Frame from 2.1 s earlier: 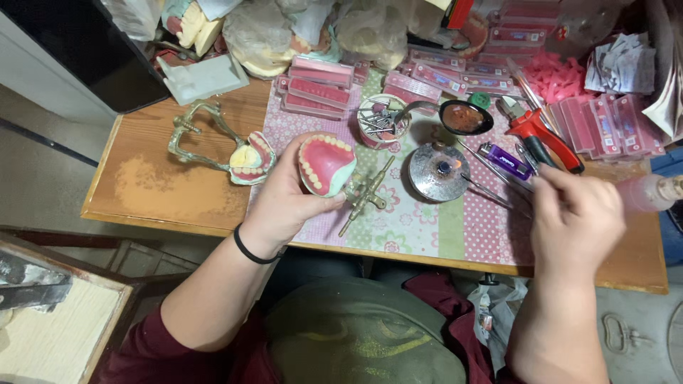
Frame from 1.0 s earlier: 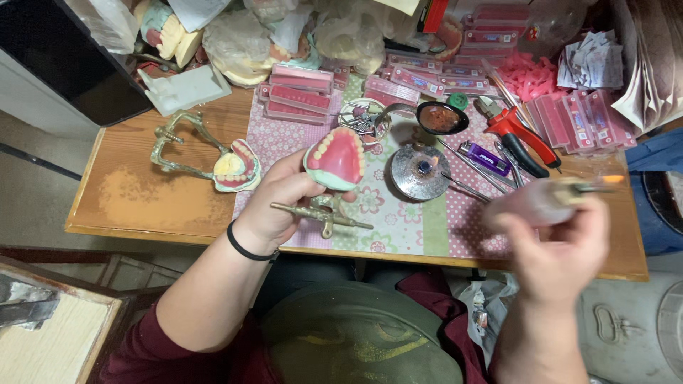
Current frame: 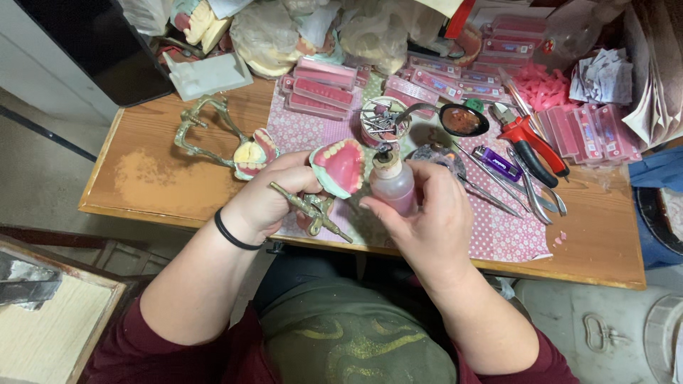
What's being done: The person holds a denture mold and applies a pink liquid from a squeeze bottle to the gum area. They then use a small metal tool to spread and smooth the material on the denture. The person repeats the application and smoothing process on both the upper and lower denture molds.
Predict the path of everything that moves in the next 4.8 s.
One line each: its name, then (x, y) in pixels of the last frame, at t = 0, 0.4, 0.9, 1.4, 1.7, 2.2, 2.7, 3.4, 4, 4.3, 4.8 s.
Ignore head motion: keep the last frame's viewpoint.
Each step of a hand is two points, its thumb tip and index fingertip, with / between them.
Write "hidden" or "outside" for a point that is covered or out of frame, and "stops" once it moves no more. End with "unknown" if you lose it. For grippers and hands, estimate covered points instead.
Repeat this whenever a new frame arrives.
upper wax denture on plaster cast with brass articulator arm: (338, 167) (336, 167) (330, 158) (332, 151) (339, 154) (340, 151) (335, 145) (320, 149) (316, 153) (314, 146) (315, 141)
squeeze bottle torch with pink liquid: (392, 186) (392, 186) (388, 188) (383, 194) (387, 182) (379, 194) (403, 192) (400, 196) (371, 199) (371, 198) (376, 196)
left hand: (323, 186)/(333, 187) (327, 184)/(337, 177) (325, 173)/(340, 160) (328, 173)/(344, 139) (321, 184)/(344, 134) (325, 182)/(345, 133) (341, 178)/(338, 121) (347, 178)/(327, 111) (345, 167)/(326, 120) (350, 162)/(317, 115) (355, 158)/(311, 117)
right hand: (364, 202)/(410, 170) (366, 203)/(411, 173) (365, 205)/(406, 173) (362, 214)/(398, 181) (365, 199)/(402, 167) (360, 214)/(394, 177) (377, 208)/(418, 173) (384, 221)/(394, 178) (358, 219)/(372, 179) (358, 220)/(377, 177) (358, 215)/(388, 177)

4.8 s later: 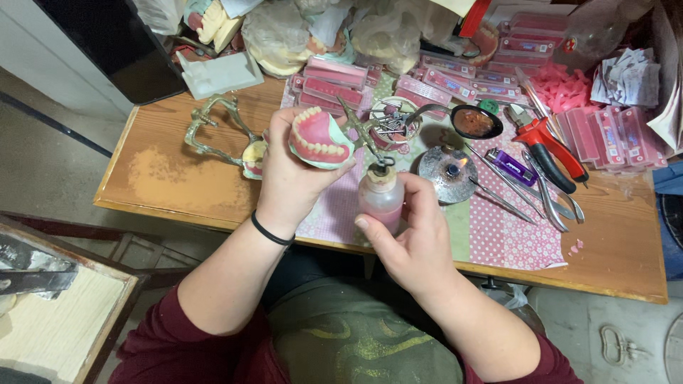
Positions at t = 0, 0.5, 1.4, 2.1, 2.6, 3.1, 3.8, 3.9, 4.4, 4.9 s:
upper wax denture on plaster cast with brass articulator arm: (321, 140) (331, 141) (333, 140) (333, 140) (343, 140) (354, 146) (358, 149) stops
squeeze bottle torch with pink liquid: (381, 197) (364, 198) (377, 199) (388, 191) (425, 189) (403, 198) (396, 198) (402, 198) (389, 191) (391, 190)
left hand: (362, 158)/(318, 116) (346, 162)/(310, 123) (356, 159)/(308, 123) (355, 160)/(307, 124) (352, 159)/(317, 122) (345, 161)/(325, 133) (344, 153)/(331, 148) (340, 149)/(329, 147) (320, 143)/(337, 151) (327, 142)/(345, 152)
right hand: (363, 217)/(395, 178) (346, 216)/(378, 180) (357, 216)/(390, 179) (372, 209)/(399, 177) (405, 215)/(439, 174) (378, 220)/(417, 175) (375, 219)/(410, 179) (378, 218)/(415, 181) (363, 212)/(402, 171) (367, 212)/(405, 172)

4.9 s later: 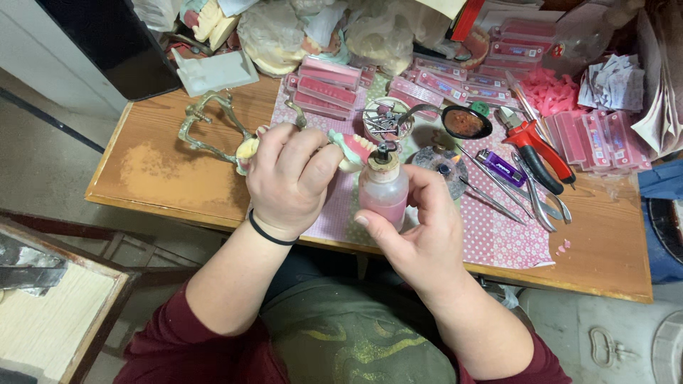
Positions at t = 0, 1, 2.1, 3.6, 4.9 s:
upper wax denture on plaster cast with brass articulator arm: (351, 150) (348, 142) (341, 139) (384, 164) (395, 169)
squeeze bottle torch with pink liquid: (383, 189) (392, 190) (388, 191) (622, 208) (622, 208)
slim metal wax spatula: (493, 203) (493, 203) (493, 203) (493, 203) (503, 190)
left hand: (320, 141)/(338, 151) (316, 142)/(320, 143) (334, 159)/(308, 140) (389, 193)/(353, 165) (385, 192)/(366, 182)
right hand: (360, 211)/(398, 172) (371, 210)/(406, 178) (365, 210)/(402, 176) (575, 218)/(571, 226) (514, 188)/(496, 180)

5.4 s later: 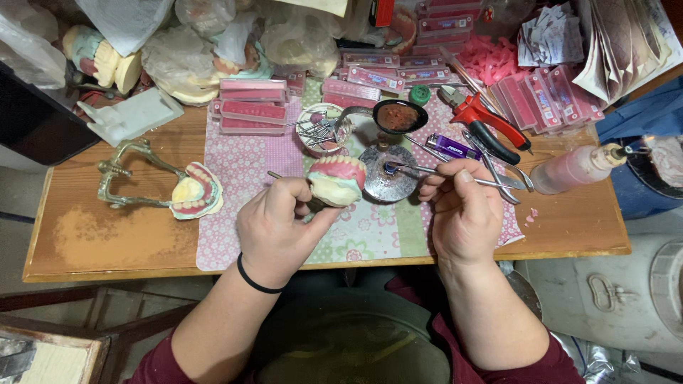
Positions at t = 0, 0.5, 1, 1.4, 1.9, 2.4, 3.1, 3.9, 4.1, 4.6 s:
slim metal wax spatula: (450, 175) (472, 147) (470, 158) (456, 172) (432, 213) (421, 235) (417, 240) (458, 170) stops
right hand: (461, 172)/(443, 169) (486, 142)/(463, 136) (493, 154)/(469, 152) (474, 166)/(453, 167) (437, 217)/(418, 208) (412, 245)/(401, 222) (410, 253)/(395, 230) (470, 157)/(448, 164) stops

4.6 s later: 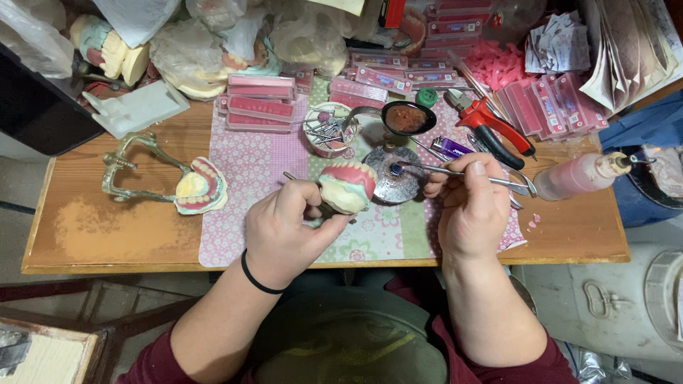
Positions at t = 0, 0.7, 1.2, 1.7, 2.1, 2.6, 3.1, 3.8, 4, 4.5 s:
upper wax denture on plaster cast with brass articulator arm: (347, 187) (348, 188) (354, 200) stops
slim metal wax spatula: (463, 175) (463, 176) (462, 197) (449, 205) (461, 205) (449, 206) (436, 223) (430, 229) (425, 236) (420, 234)
left hand: (338, 208)/(314, 208) (338, 210)/(316, 207) (339, 219)/(321, 214) (338, 223)/(321, 218) (338, 224)/(323, 216) (335, 221)/(323, 216) (337, 219)/(324, 218) (334, 216)/(325, 215) stops
right hand: (479, 162)/(458, 168) (479, 164)/(458, 170) (481, 188)/(458, 189) (461, 202)/(443, 199) (471, 201)/(454, 199) (465, 200)/(443, 201) (439, 228)/(423, 221) (435, 232)/(418, 225) (411, 239)/(402, 226) (415, 243)/(402, 227)

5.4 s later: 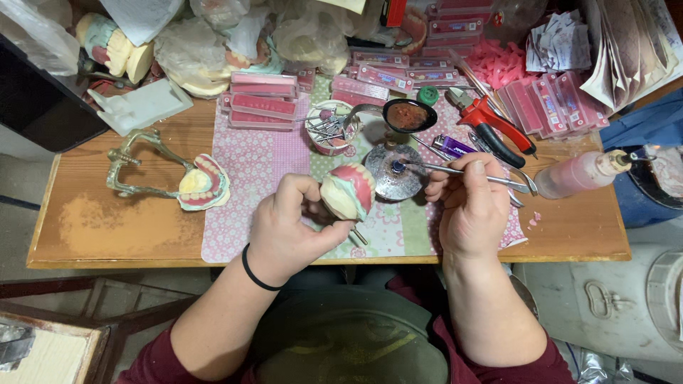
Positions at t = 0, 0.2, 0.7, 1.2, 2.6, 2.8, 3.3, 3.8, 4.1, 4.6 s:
slim metal wax spatula: (463, 174) (473, 193) (441, 226) (438, 230) (474, 182) (461, 170) (463, 170) (463, 170) (463, 170) (477, 142)
right hand: (478, 162)/(460, 167) (496, 183)/(467, 184) (451, 232)/(424, 221) (447, 241)/(422, 228) (502, 180)/(464, 178) (473, 157)/(454, 164) (472, 155)/(453, 162) (476, 155)/(455, 162) (479, 156)/(456, 163) (489, 129)/(470, 132)

